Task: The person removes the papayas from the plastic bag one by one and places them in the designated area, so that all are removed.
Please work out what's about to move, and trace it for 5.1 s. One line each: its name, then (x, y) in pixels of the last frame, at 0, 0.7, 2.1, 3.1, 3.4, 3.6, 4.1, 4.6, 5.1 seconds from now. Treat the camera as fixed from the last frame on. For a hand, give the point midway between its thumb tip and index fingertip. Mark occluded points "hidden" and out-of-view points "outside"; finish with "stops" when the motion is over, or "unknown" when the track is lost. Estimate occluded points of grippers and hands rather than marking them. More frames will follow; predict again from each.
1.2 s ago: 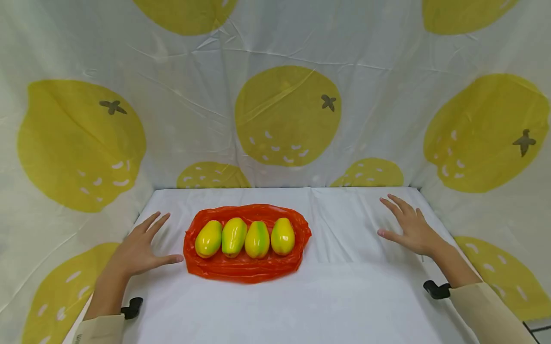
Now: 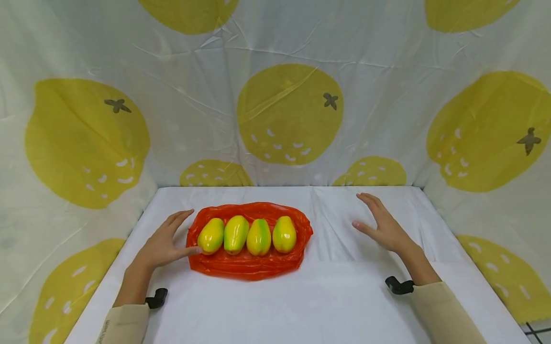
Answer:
yellow papaya: (284, 235) (284, 235) (284, 235) (284, 235) (284, 234) (284, 234) (284, 232) (288, 227) (294, 225)
left hand: (191, 229) (200, 230) (205, 235) stops
right hand: (351, 210) (328, 211) (289, 225) (277, 232) (275, 231) (275, 232) (276, 233) (281, 228) (287, 226)

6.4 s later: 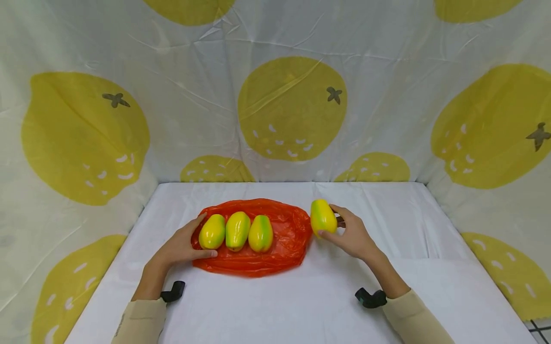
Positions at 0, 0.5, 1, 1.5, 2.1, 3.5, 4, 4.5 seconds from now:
yellow papaya: (324, 219) (328, 219) (331, 225) (329, 226) (329, 227) stops
right hand: (319, 220) (324, 220) (325, 224) (324, 225) (324, 225) (322, 226) (324, 225) (332, 213)

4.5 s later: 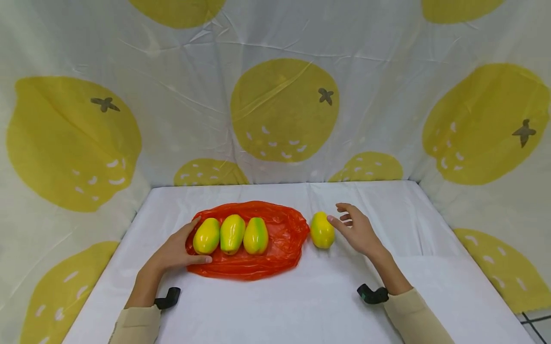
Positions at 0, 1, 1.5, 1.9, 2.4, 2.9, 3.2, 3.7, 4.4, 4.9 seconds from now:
right hand: (327, 213) (303, 213) (287, 216) (275, 219) (267, 222) (257, 226) (255, 228) (250, 235) stops

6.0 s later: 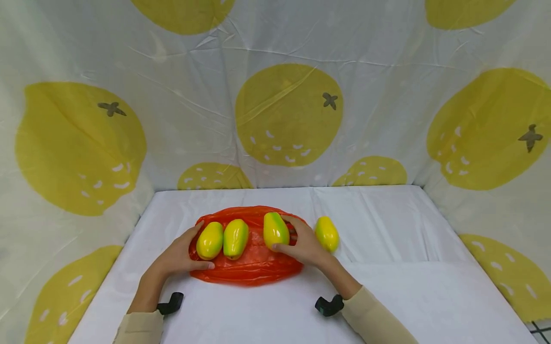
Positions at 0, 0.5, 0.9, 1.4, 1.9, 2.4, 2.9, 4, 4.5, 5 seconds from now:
yellow papaya with green stripe: (276, 231) (285, 228) (294, 223) (311, 221) (323, 219) (329, 217) (340, 219) (352, 224) (352, 229) (352, 230)
right hand: (270, 231) (278, 228) (288, 224) (306, 221) (318, 220) (325, 218) (337, 218) (349, 225) (348, 228) unknown

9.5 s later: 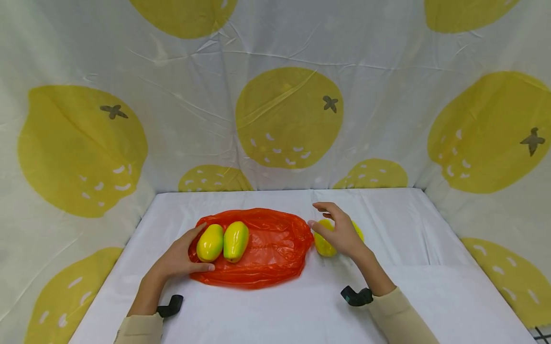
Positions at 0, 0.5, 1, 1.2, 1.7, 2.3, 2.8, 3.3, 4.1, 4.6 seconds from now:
right hand: (306, 215) (296, 217) (281, 219) (276, 219) (264, 224) (253, 231) (247, 232) (241, 233) (235, 233) (229, 236)

